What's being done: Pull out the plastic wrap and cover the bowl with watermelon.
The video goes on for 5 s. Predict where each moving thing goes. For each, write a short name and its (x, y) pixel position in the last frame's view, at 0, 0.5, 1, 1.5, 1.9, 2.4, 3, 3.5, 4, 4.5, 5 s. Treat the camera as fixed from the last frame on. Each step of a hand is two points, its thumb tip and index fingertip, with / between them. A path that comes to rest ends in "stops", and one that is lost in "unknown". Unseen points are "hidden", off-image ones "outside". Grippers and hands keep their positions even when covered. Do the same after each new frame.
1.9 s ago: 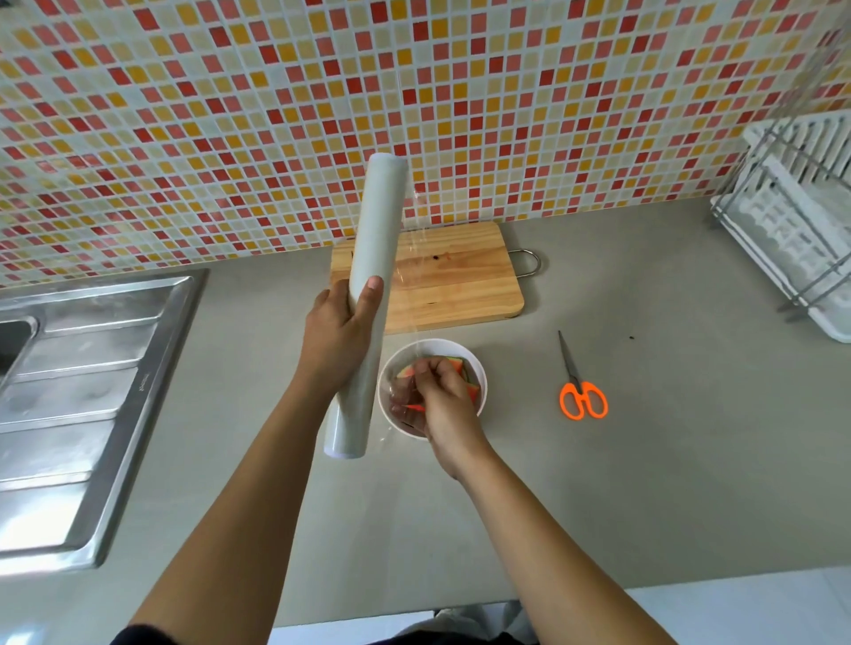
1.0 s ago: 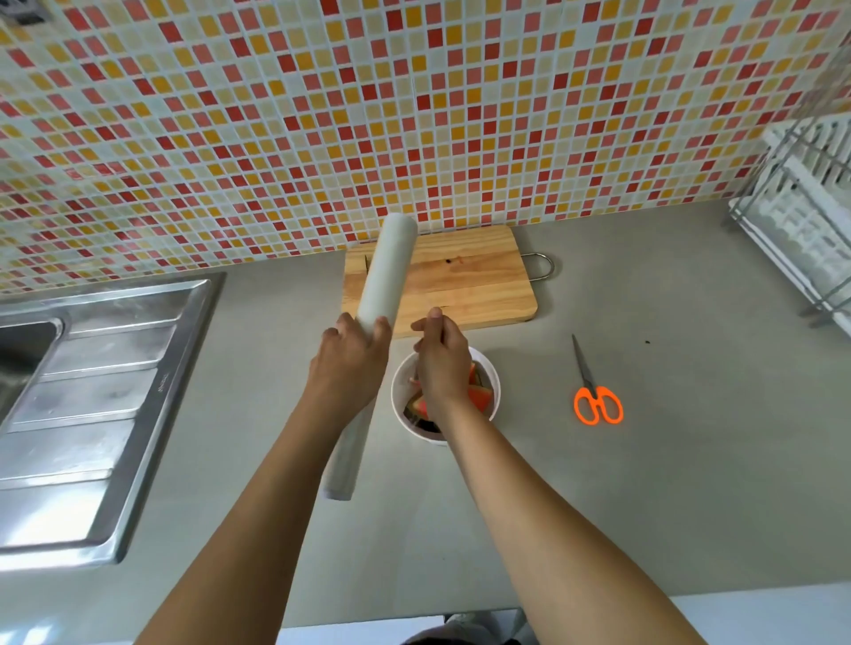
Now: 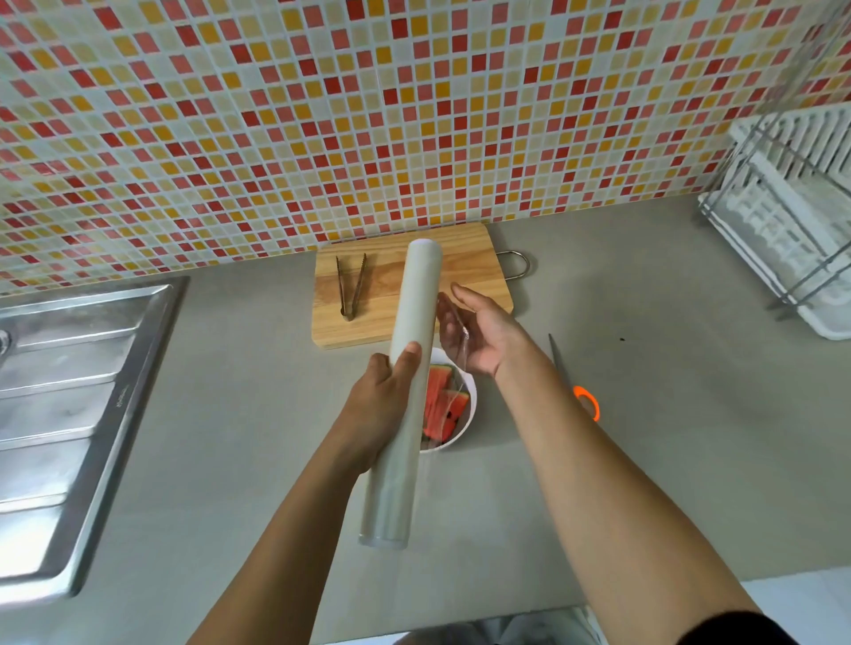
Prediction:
roll of plastic wrap: (406, 383) (410, 389) (408, 397) (386, 394) (357, 354) (404, 347) (397, 304) (392, 313) (371, 341) (422, 368) (399, 387)
left hand: (414, 339)/(410, 372) (418, 353)/(410, 374) (418, 361)/(408, 377) (406, 351)/(382, 371) (380, 317)/(351, 334) (431, 311)/(399, 339) (421, 276)/(391, 303) (429, 276)/(391, 298) (394, 297)/(360, 320) (432, 342)/(419, 362) (420, 363)/(385, 373)
right hand: (444, 286)/(437, 301) (466, 290)/(455, 306) (474, 291)/(478, 299) (498, 296)/(480, 299) (411, 350)/(386, 371) (479, 348)/(444, 364) (403, 410)/(406, 409) (457, 324)/(398, 340) (455, 314)/(430, 318) (513, 335)/(492, 335) (481, 355)/(468, 369)

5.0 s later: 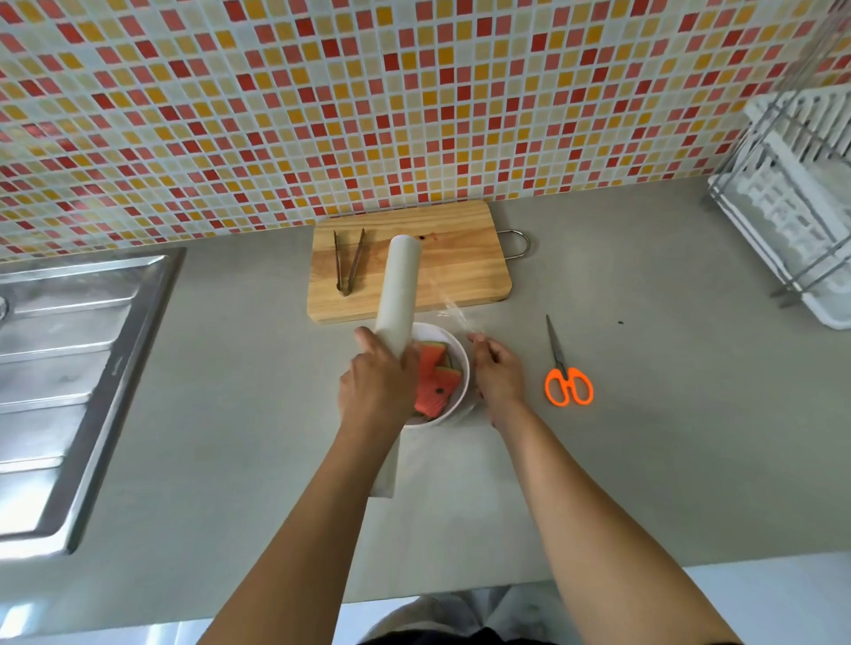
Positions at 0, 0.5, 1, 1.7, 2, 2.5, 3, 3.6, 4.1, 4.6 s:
roll of plastic wrap: (391, 362) (384, 362) (363, 362) (329, 380) (332, 385) (334, 386) (334, 385) (332, 382) (331, 391) (337, 384)
left hand: (412, 338)/(377, 348) (395, 334)/(370, 353) (370, 338)/(361, 367) (337, 367)/(321, 392) (340, 376)/(324, 398) (343, 375)/(327, 396) (343, 371)/(327, 396) (341, 370)/(326, 392) (341, 376)/(327, 397) (344, 382)/(335, 397)
right hand: (475, 334)/(463, 347) (469, 338)/(456, 357) (472, 337)/(460, 353) (476, 336)/(465, 338) (471, 342)/(464, 349) (482, 349)/(475, 350) (435, 378)/(449, 336) (439, 402)/(482, 325) (401, 443)/(410, 316) (411, 435)/(413, 318)

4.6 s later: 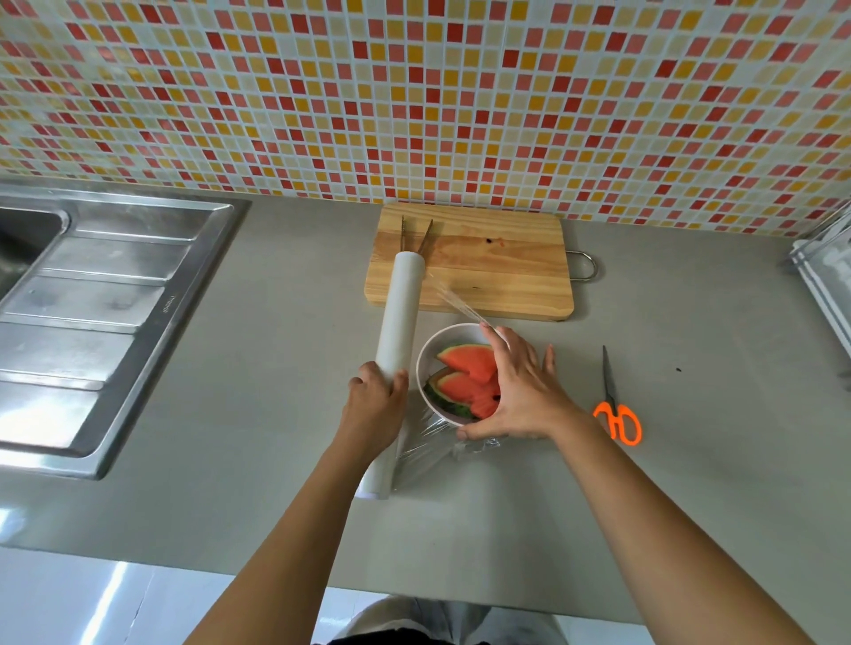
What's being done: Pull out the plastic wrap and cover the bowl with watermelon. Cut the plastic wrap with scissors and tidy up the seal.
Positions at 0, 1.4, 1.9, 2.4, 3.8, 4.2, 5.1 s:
orange-handled scissors: (613, 403) (613, 403) (613, 403) (613, 403) (460, 396) (435, 476) (386, 583)
left hand: (400, 369)/(385, 381) (399, 380)/(388, 368) (401, 380)/(393, 371) (399, 381)/(390, 372) (393, 395)/(380, 392) (396, 407)/(383, 395) (390, 405)/(380, 396)
right hand: (460, 438)/(483, 321) (494, 445)/(543, 349) (499, 431)/(538, 432) (538, 437)/(542, 437) (445, 417)/(454, 390) (417, 493)/(427, 469) (359, 600)/(381, 601)

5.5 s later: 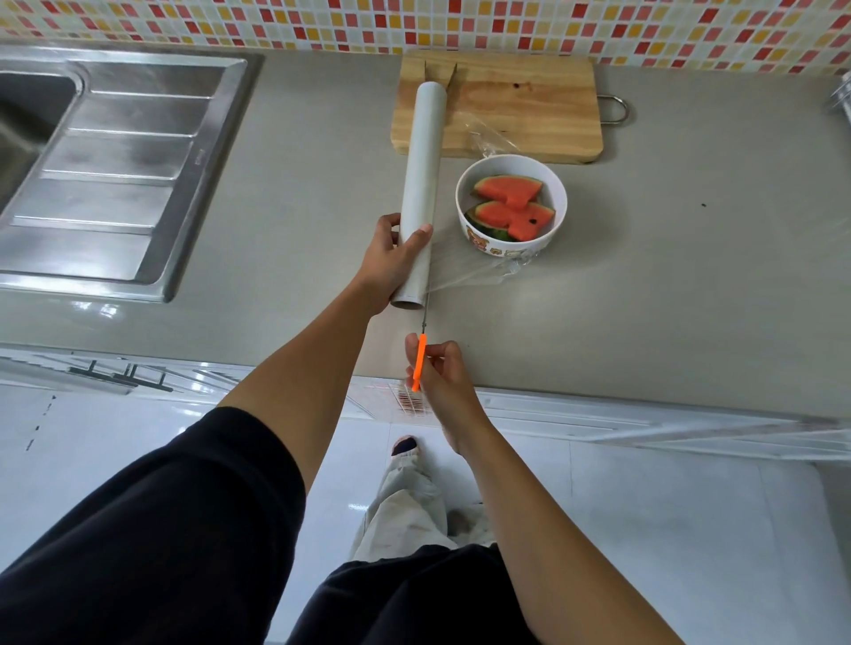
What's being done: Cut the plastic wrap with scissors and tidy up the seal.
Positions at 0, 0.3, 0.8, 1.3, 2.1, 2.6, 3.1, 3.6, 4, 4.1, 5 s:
orange-handled scissors: (423, 336) (419, 331) (418, 323) (419, 324) (415, 308) (418, 302) (423, 285) (426, 267) (427, 249) (426, 247) (420, 270)
left hand: (427, 224)/(409, 220) (426, 222)/(408, 221) (425, 222)/(409, 222) (427, 219)/(407, 219) (417, 209)/(397, 210) (409, 206)/(399, 212) (406, 204)/(403, 212) (403, 206)/(402, 214) (402, 205)/(402, 214) stops
right hand: (407, 335)/(415, 355) (403, 333)/(410, 348) (399, 335)/(411, 341) (401, 335)/(413, 342) (398, 312)/(405, 329) (401, 306)/(410, 323) (407, 290)/(417, 307) (413, 270)/(422, 289) (413, 251)/(423, 274) (411, 250)/(422, 273) (405, 276)/(416, 296)

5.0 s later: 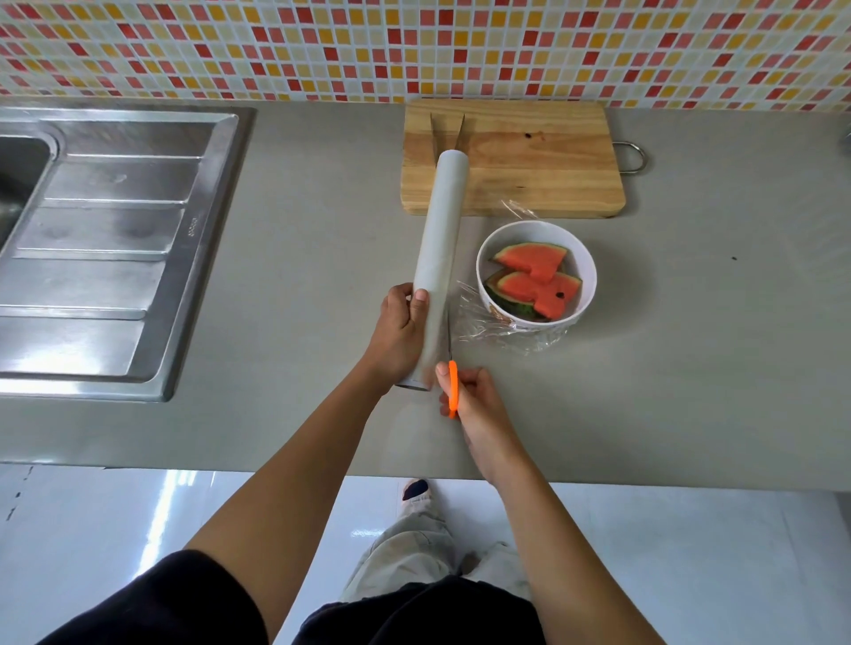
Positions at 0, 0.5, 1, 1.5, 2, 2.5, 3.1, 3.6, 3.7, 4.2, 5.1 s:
roll of plastic wrap: (435, 267) (435, 266) (432, 271) (427, 276) (418, 274) (417, 268) (408, 263) (391, 267) (386, 265) (374, 263) (309, 278)
orange-handled scissors: (452, 360) (455, 320) (446, 302) (446, 282) (441, 272) (442, 261) (441, 243) (439, 227) (437, 225) (443, 214) (365, 270)
left hand: (419, 288)/(417, 290) (417, 288)/(415, 291) (413, 291)/(414, 294) (407, 294)/(409, 295) (397, 291)/(400, 290) (396, 287)/(397, 286) (386, 282)/(389, 276) (363, 285)/(369, 278) (359, 284)/(365, 275) (344, 280)/(348, 269) (289, 291)/(292, 290)
right hand: (435, 367)/(446, 383) (441, 319)/(446, 342) (431, 300)/(437, 320) (428, 279)/(430, 307) (423, 271)/(423, 302) (424, 254)/(426, 287) (427, 238)/(427, 272) (427, 217)/(428, 257) (428, 215)/(429, 252) (431, 204)/(427, 231) (355, 275)/(372, 278)

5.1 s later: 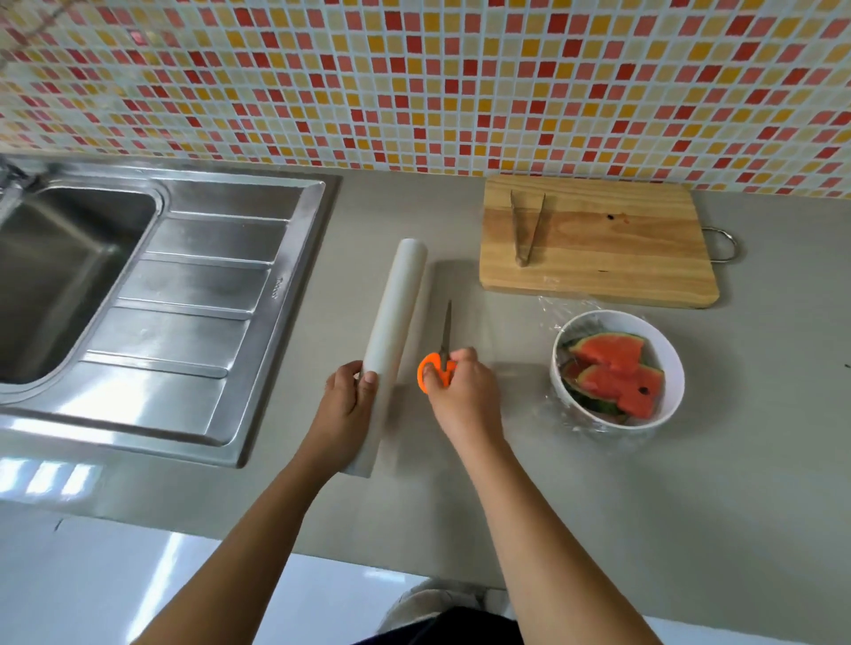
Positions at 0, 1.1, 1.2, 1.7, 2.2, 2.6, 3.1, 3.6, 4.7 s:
roll of plastic wrap: (383, 354) (373, 375) stops
orange-handled scissors: (443, 354) (453, 378) stops
left hand: (368, 372)/(367, 367) (497, 359)/(502, 379) (531, 365)/(538, 383) (553, 385)/(557, 411) (532, 328)/(539, 351) (553, 311)/(560, 357) (540, 312)/(540, 334) (543, 307)/(540, 329) (551, 353)/(535, 331)
right hand: (434, 360)/(449, 361) (651, 301)/(640, 305) (677, 299)/(666, 308) (624, 268)/(598, 310) (676, 333)/(656, 360) (684, 295)/(650, 347) (677, 306)/(659, 323) (682, 308)/(667, 326) (682, 340)/(671, 321)

